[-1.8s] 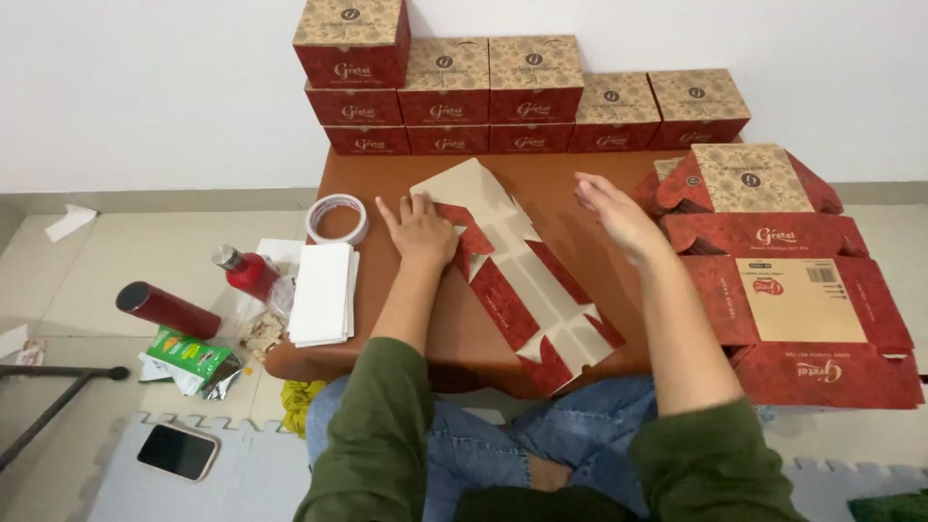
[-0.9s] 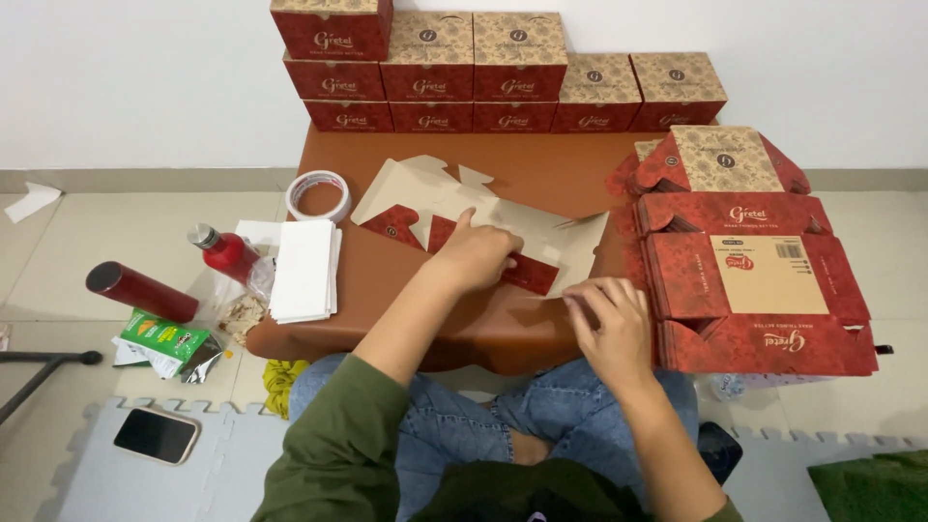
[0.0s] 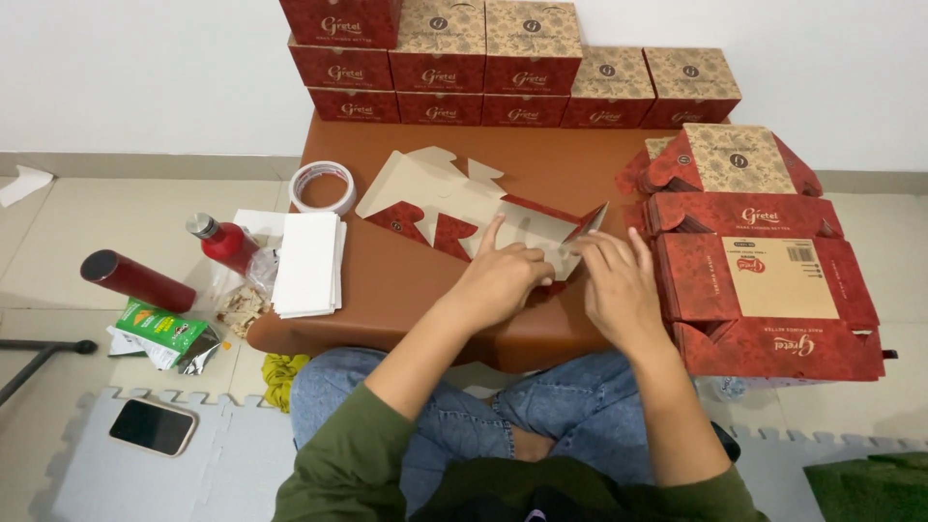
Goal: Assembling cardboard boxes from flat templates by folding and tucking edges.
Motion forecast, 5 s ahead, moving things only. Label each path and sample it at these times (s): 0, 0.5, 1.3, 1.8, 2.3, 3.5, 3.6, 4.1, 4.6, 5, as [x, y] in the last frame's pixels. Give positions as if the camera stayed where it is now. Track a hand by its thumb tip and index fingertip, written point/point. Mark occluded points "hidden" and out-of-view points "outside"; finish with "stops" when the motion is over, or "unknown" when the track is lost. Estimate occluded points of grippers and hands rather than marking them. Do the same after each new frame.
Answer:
red and tan cardboard box: [486, 218] [515, 222] [469, 251] [469, 249] [474, 247] [479, 246] [481, 243] [479, 244] [500, 255] [486, 250]
left hand: [542, 280]/[546, 275] [462, 275]/[480, 266] [446, 356]/[444, 355] [456, 320]/[460, 314] [454, 315]/[455, 299] [462, 309]/[457, 310] [465, 309]/[460, 310] [432, 304]/[434, 278] [457, 290]/[468, 295] [426, 260]/[437, 257]
right hand: [597, 274]/[572, 250] [620, 313]/[628, 305] [489, 302]/[489, 305] [479, 300]/[479, 304] [541, 272]/[532, 254] [511, 279]/[496, 285] [508, 282]/[491, 288] [533, 273]/[513, 281] [511, 333]/[508, 328] [521, 327]/[517, 324]

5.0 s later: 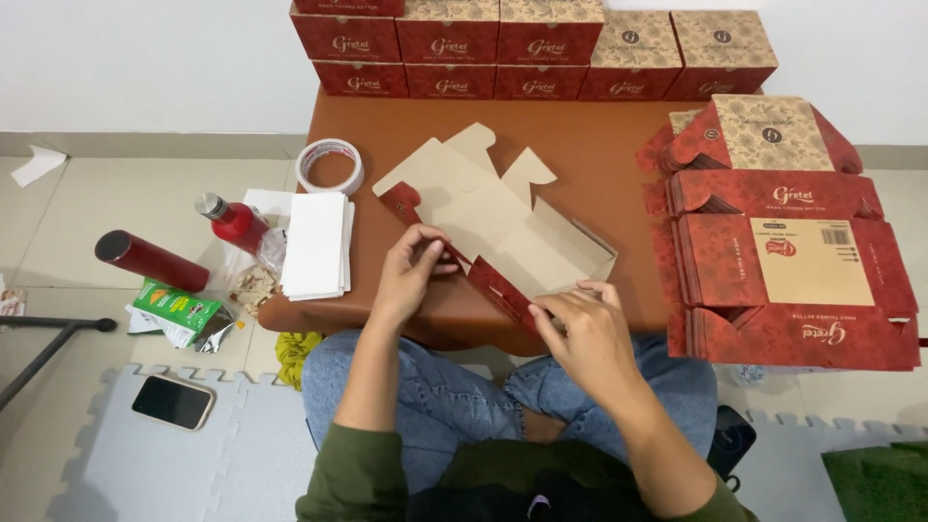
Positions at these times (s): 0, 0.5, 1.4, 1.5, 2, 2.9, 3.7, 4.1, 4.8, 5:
red and tan cardboard box: [500, 232] [500, 233] [526, 226] [528, 233] [512, 238] [522, 235] [525, 233] stops
white paper liner sheet: [315, 244] [315, 244] [315, 244] [315, 244] [315, 244] [315, 244] [313, 238] [311, 237] [304, 225] [315, 271]
left hand: [439, 243]/[449, 240] [461, 266]/[464, 263] [480, 274]/[494, 237] [494, 311]/[498, 254] [469, 290]/[479, 270] [503, 293]/[503, 292] [339, 286]/[331, 274] [317, 280]/[322, 275] [292, 277]/[303, 269] [297, 270]/[317, 272]
right hand: [537, 311]/[533, 308] [534, 307]/[531, 303] [498, 353]/[499, 298] [541, 331]/[540, 289] [571, 309]/[552, 303] [541, 285]/[523, 284] [541, 276]/[524, 279] [538, 277]/[525, 278] [537, 279]/[523, 276] [543, 278]/[528, 266]

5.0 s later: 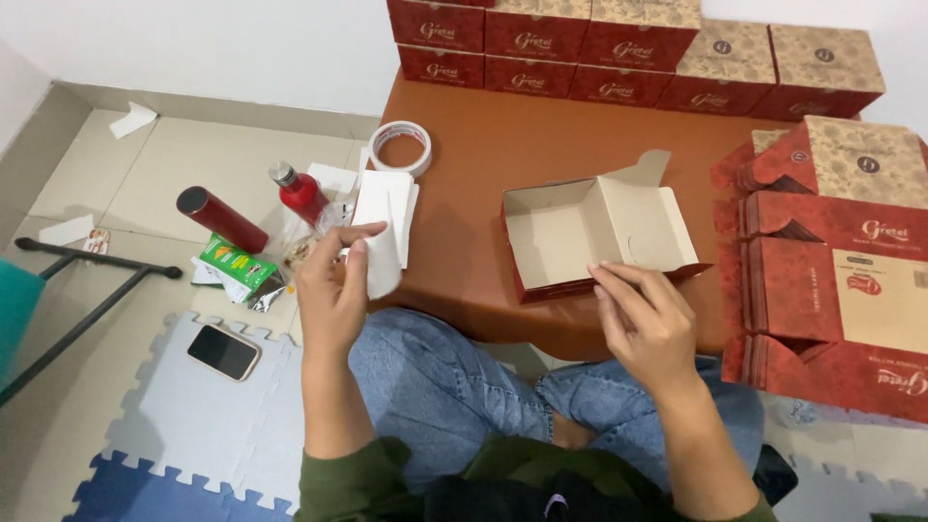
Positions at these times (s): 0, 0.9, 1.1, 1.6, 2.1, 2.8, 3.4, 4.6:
red and tan cardboard box: [592, 235] [609, 236] [609, 236] [609, 236] [599, 231] [583, 234] [584, 252] [581, 280]
white paper liner sheet: [377, 246] [577, 216] [563, 244] [554, 257] [552, 259] [557, 274] stops
left hand: [360, 244]/[378, 248] [537, 198]/[533, 166] [541, 200]/[556, 194] [543, 212]/[545, 226] [540, 207]/[544, 208] [540, 196]/[523, 194] [517, 208]/[520, 164] [512, 271]/[524, 215]
right hand: [602, 282]/[588, 268] [603, 271]/[601, 257] [577, 276]/[579, 263] [552, 266]/[570, 289] [566, 300]/[575, 291] [630, 163]/[669, 132] [654, 273]/[666, 231] [633, 305]/[640, 254]

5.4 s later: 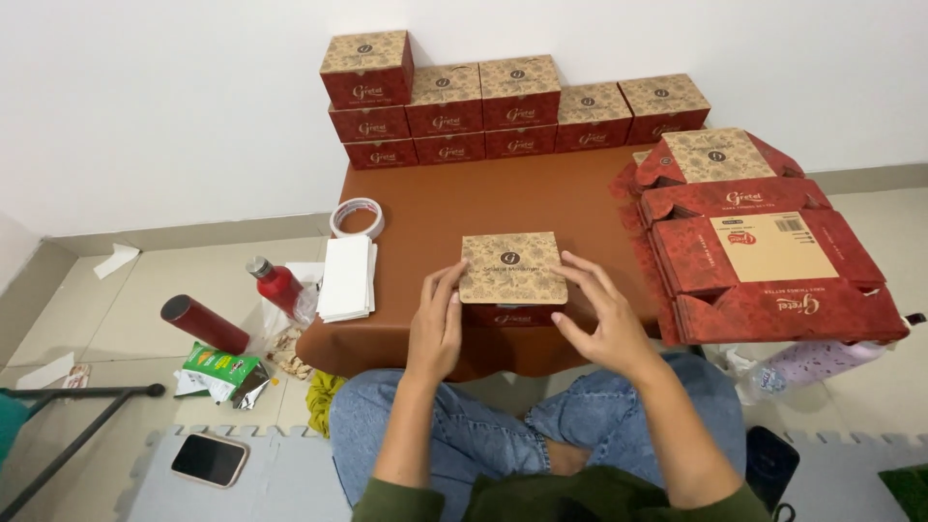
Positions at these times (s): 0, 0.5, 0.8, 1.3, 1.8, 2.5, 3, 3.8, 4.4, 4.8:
red and tan cardboard box: [512, 276] [523, 274] [524, 272] [523, 271] [521, 273] [546, 216] [609, 100] [598, 81] stops
left hand: [455, 296]/[471, 260] [494, 313]/[490, 292] [488, 310]/[491, 297] [486, 313]/[489, 302] [485, 315]/[490, 304] [502, 262]/[506, 240] [578, 145]/[575, 110] [567, 149]/[572, 92] [556, 287]/[553, 257] [552, 288]/[551, 261]
right hand: [557, 319]/[551, 271] [570, 305]/[567, 290] [580, 296]/[570, 293] [586, 297]/[576, 294] [583, 299]/[573, 297] [598, 257]/[598, 252] [652, 126]/[656, 118] [642, 99]/[640, 83] [559, 304]/[564, 266] [559, 302]/[564, 272]

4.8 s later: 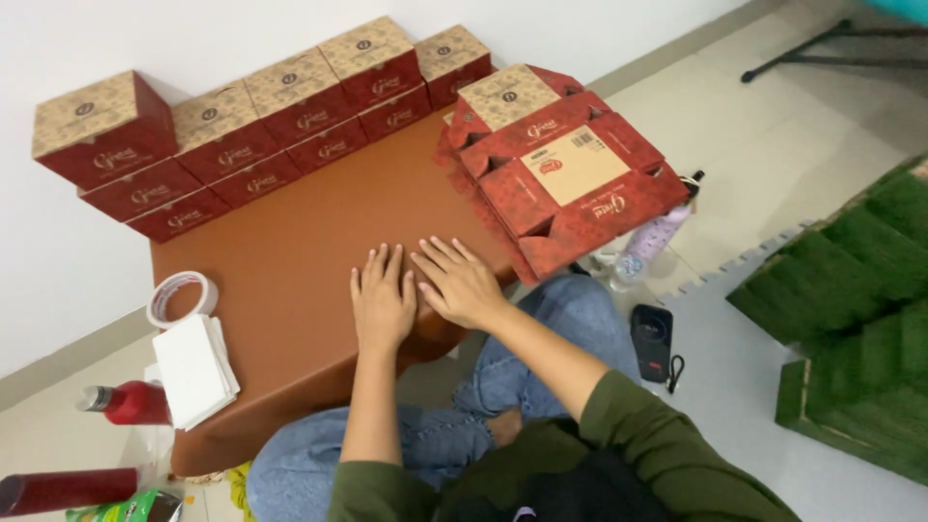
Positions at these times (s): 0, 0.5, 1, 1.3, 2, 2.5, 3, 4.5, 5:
flat red and tan box template: [557, 152] [557, 152] [557, 152] [557, 152] [544, 154] [551, 80] [407, 120] [366, 249] [368, 247]
left hand: [411, 276]/[400, 251] [408, 274]/[399, 248] [411, 275]/[401, 250] [411, 275]/[402, 250] [412, 274]/[398, 250] [414, 277]/[398, 252] [425, 331]/[325, 303] [328, 321]/[309, 320] [325, 321]/[322, 314]
right hand: [421, 287]/[414, 257] [459, 307]/[448, 280] [548, 286]/[546, 240] [555, 267]/[547, 231] [575, 204]/[594, 190] [584, 30]/[580, 27] [517, 78]/[536, 31] [434, 265]/[427, 242] [391, 305]/[403, 264]

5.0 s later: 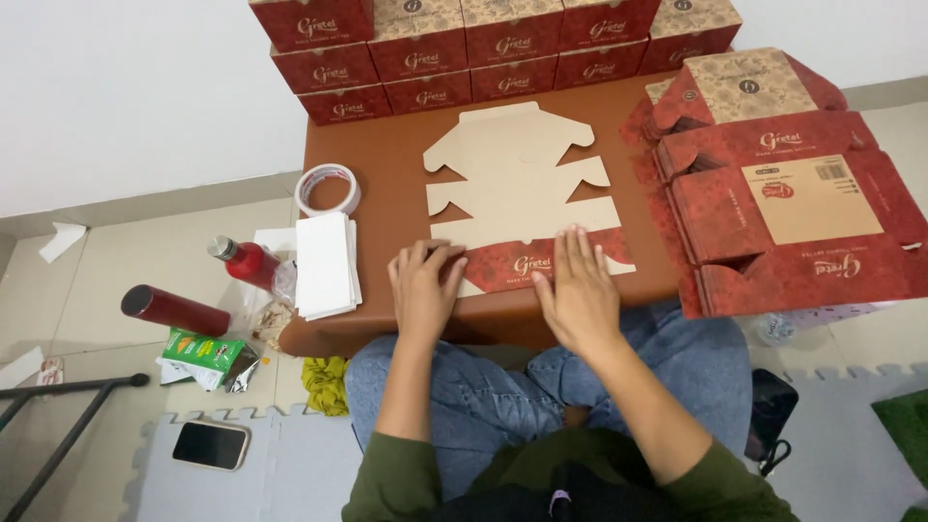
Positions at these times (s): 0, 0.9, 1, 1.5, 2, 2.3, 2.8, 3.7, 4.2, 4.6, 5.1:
flat red and tan box template: [522, 200] [521, 205] [518, 204] [519, 202] [519, 202] [517, 205] [519, 203] [520, 249] stops
left hand: [465, 264]/[463, 255] [443, 276]/[451, 273] [440, 282]/[453, 273] [435, 288]/[434, 248] [439, 289]/[451, 267] [438, 288]/[445, 260] [441, 285]/[445, 255] [444, 322]/[441, 322] [449, 278]/[418, 242] [439, 283]/[445, 256] [429, 286]/[424, 247]
right hand: [535, 274]/[560, 236] [574, 286]/[594, 242] [569, 285]/[593, 242] [453, 294]/[461, 247] [571, 284]/[587, 241] [548, 283]/[568, 242] [476, 297]/[473, 252] [627, 287]/[634, 265] [594, 261]/[602, 226] [499, 270]/[506, 226] [508, 271]/[513, 227]

